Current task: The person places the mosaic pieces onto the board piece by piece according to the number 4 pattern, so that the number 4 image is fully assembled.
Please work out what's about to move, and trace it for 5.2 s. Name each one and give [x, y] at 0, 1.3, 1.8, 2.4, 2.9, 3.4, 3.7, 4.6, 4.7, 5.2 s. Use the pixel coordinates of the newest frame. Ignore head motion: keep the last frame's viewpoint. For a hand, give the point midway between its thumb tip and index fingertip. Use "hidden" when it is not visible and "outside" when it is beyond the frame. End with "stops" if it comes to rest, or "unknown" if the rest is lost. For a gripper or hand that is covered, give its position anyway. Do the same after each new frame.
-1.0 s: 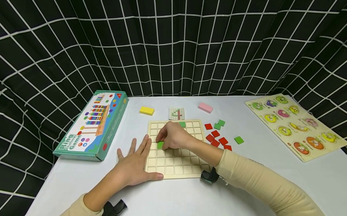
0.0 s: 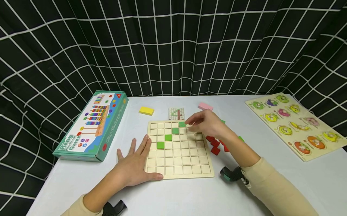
green square tile: [221, 122] [221, 122] [221, 122] [223, 120] [215, 119] [200, 126] [191, 131] [163, 149] [162, 150] [160, 153]
right hand: [191, 127] [224, 122] [225, 122] [227, 120] [219, 119] [203, 126] [194, 132] [167, 151] [166, 152] [165, 155]

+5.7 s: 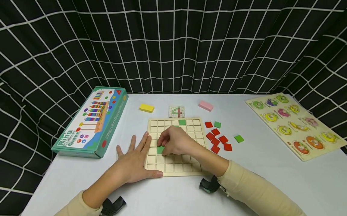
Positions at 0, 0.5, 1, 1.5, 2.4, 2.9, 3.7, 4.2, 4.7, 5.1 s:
lime green square tile: [239, 139] [239, 139] [239, 139] [239, 139] [239, 139] [238, 138] [232, 135] [220, 135] [202, 135] [189, 138]
right hand: [165, 151] [176, 142] [206, 136] [232, 134] [241, 140] [239, 139] [234, 136] [222, 136] [206, 136] [192, 140]

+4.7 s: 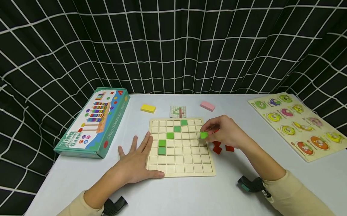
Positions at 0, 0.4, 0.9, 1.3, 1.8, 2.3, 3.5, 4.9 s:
lime green square tile: [204, 135] [190, 139] [176, 147] [172, 149] stops
right hand: [207, 136] [194, 140] [179, 149] [176, 152] [174, 153] [176, 150] [215, 119] [222, 125]

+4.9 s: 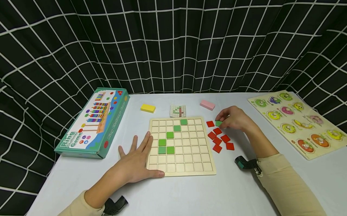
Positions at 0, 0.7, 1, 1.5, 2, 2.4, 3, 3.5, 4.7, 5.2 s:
green square tile: [219, 124] [218, 122] [216, 121] [206, 126] [197, 132] [189, 138] [180, 148] stops
right hand: [222, 124] [222, 122] [218, 122] [209, 127] [199, 133] [193, 140] [185, 150] [184, 151] [193, 133] [203, 126]

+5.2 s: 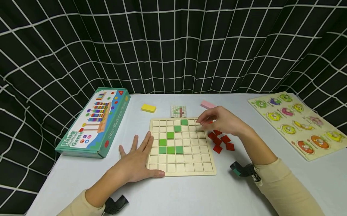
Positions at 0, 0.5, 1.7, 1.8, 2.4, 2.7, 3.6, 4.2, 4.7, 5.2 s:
red square tile: hidden hidden [210, 124] [211, 124] [211, 124] [210, 122] [191, 126] [185, 127] stops
right hand: [203, 126] [209, 123] [214, 124] [214, 124] [214, 124] [212, 123] [194, 127] [189, 129] stops

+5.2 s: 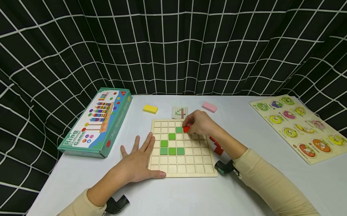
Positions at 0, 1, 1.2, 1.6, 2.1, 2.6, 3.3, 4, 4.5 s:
red square tile: [219, 134] [219, 134] [219, 134] [219, 134] [219, 134] [218, 133] [218, 132] [217, 129] [211, 129]
right hand: [190, 131] [203, 126] [206, 127] [219, 128] [223, 132] [222, 133] [221, 133] [220, 130] [214, 130]

